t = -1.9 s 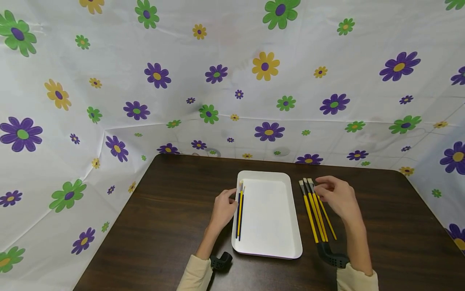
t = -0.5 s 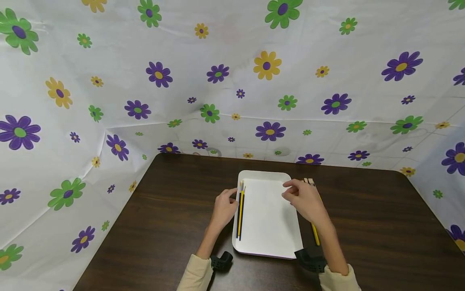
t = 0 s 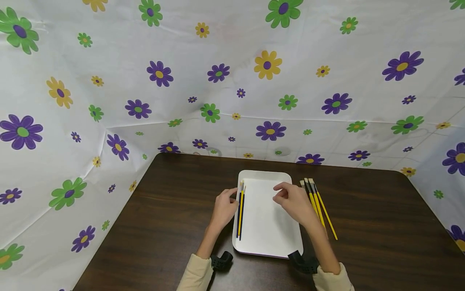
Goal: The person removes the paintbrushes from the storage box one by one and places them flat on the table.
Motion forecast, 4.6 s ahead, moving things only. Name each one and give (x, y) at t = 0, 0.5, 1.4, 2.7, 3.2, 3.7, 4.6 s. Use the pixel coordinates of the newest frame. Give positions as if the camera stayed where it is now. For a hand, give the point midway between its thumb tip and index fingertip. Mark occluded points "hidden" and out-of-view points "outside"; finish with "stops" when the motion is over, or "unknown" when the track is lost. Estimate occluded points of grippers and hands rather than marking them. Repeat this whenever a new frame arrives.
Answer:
right hand: (277, 197) (266, 202) (252, 209) (244, 210) stops

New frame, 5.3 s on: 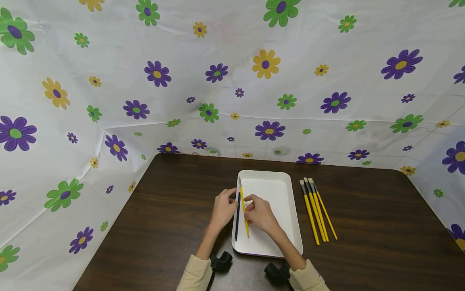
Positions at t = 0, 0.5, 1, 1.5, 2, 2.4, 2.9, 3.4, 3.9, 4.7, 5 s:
thin yellow paintbrush: (244, 207) (251, 200) (259, 194) (268, 190) (275, 188) (281, 186) (286, 186) (292, 184) (299, 183) (314, 182) (317, 184)
right hand: (247, 209) (255, 203) (263, 198) (272, 193) (280, 190) (285, 189) (290, 188) (296, 188) (304, 186) (319, 187) (323, 189)

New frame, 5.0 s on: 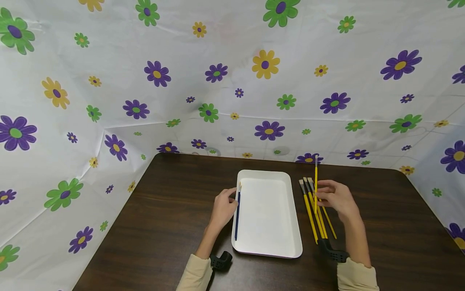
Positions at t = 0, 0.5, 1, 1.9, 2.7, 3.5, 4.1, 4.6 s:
thin yellow paintbrush: (316, 184) (321, 191) (328, 197) (332, 205) stops
right hand: (322, 190) (328, 195) (337, 200) (341, 207) (342, 208) (345, 200) (345, 196) (336, 192)

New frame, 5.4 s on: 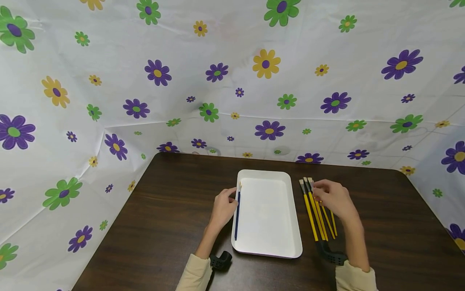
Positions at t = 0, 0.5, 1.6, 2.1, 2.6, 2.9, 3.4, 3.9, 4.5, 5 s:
right hand: (318, 189) (305, 190) (272, 198) (265, 199) (256, 202) (252, 204) (245, 210) (243, 211) stops

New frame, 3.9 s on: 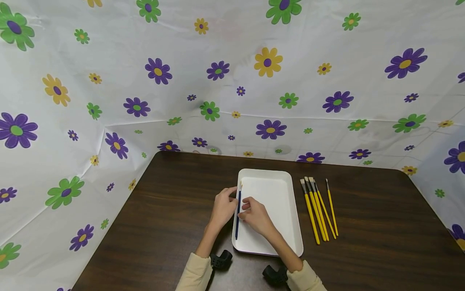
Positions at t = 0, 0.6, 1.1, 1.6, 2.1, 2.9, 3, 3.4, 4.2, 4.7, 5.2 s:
thin dark blue paintbrush: (238, 209) (238, 209) (238, 209) (238, 208) (239, 208) (242, 205) (242, 205) (247, 202) (261, 193) (274, 189) (290, 188)
right hand: (243, 210) (242, 211) (242, 210) (241, 212) (243, 213) (246, 210) (246, 210) (250, 206) (265, 198) (278, 193) (294, 191)

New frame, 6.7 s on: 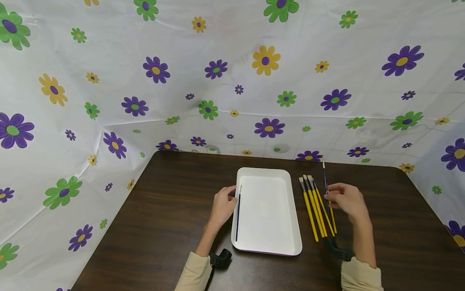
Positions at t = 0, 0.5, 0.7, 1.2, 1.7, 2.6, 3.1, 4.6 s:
thin dark blue paintbrush: (327, 189) (337, 193) (337, 196) (338, 202) (337, 203) (332, 204) stops
right hand: (332, 193) (344, 200) (346, 203) (346, 210) (345, 210) (344, 201) (334, 193) (268, 194)

